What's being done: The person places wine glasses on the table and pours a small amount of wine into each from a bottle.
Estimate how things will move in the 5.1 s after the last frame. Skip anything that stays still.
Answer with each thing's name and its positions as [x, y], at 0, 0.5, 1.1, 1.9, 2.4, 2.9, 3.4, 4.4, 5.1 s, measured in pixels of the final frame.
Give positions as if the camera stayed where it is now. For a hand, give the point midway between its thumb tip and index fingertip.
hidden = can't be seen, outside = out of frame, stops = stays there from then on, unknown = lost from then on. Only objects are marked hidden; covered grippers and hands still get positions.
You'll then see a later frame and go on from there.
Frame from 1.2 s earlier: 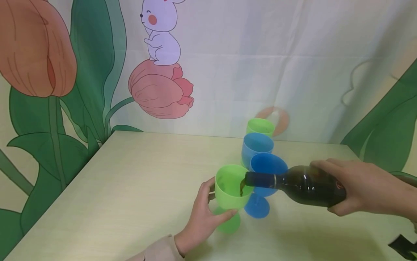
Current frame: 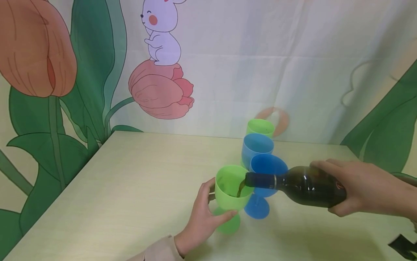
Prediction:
dark green wine bottle: [304, 186] [304, 185] [304, 186] [304, 189] [304, 190] [306, 192] [307, 194] [333, 174] [327, 163]
right hand: [308, 187] [308, 185] [308, 186] [306, 190] [306, 192] [308, 193] [306, 194] [318, 168] [316, 159]

